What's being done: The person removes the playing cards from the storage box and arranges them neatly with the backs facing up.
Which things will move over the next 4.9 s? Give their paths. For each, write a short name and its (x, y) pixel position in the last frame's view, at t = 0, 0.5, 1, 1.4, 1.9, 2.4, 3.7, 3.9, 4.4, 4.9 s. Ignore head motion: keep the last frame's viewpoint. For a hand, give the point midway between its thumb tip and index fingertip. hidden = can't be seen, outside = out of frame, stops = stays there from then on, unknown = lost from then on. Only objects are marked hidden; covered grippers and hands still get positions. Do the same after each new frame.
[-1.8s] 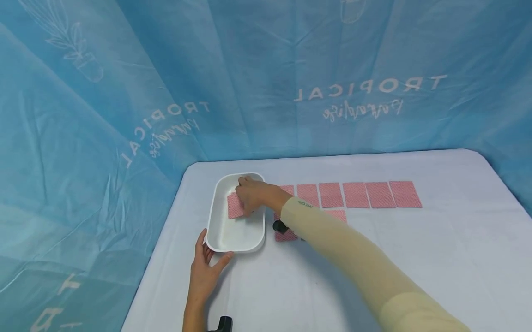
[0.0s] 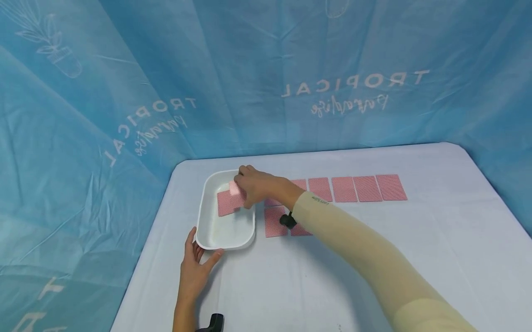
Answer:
red-backed playing card: (239, 195) (243, 193) (247, 195) (253, 195) (258, 197) (266, 200) (286, 210) (287, 211) (292, 213) (299, 215)
right hand: (242, 195) (245, 193) (249, 195) (252, 198) (258, 200) (266, 201) (286, 211) (288, 212) (293, 214) (299, 215)

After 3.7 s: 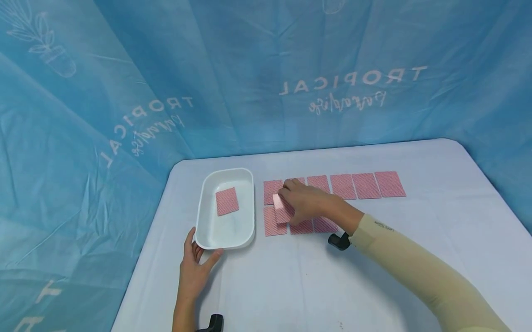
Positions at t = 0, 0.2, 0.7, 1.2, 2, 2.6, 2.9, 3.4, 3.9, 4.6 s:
red-backed playing card: (285, 208) (287, 210) (292, 211) (298, 213) (309, 217) (316, 220) (322, 219) (330, 218) (334, 217) (346, 216)
right hand: (286, 209) (287, 211) (292, 212) (299, 214) (309, 217) (316, 221) (321, 220) (330, 218) (335, 218) (347, 217)

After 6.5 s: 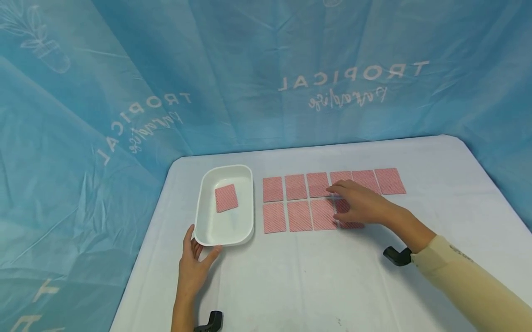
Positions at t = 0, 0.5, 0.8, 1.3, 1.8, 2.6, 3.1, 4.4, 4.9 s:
right hand: (331, 205) (324, 201) (320, 198) (312, 194) (299, 195) (288, 193) (277, 193) (249, 195) (242, 196)

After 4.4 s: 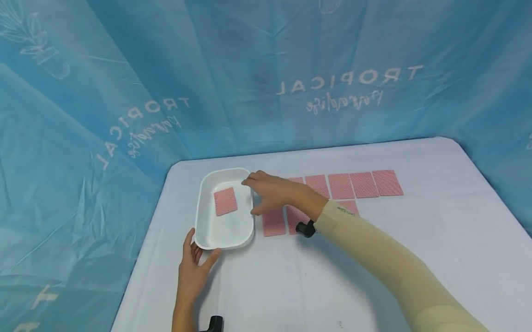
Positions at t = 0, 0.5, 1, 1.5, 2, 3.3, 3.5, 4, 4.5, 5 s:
right hand: (247, 198) (241, 200) (236, 202) (232, 202) (230, 201) (230, 207) stops

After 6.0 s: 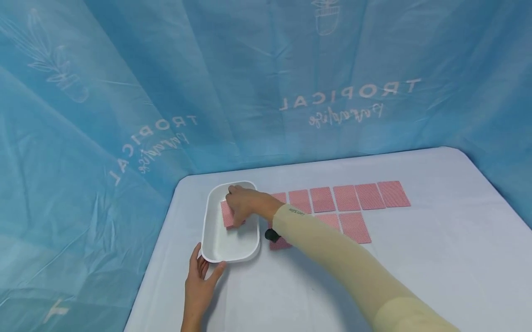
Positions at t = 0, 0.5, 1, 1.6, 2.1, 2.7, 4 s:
red-backed playing card: (233, 212) (235, 208) (239, 203) (246, 204) (251, 206) (258, 206) (278, 210)
right hand: (234, 220) (239, 215) (241, 208) (249, 206) (254, 208) (260, 209) (279, 212)

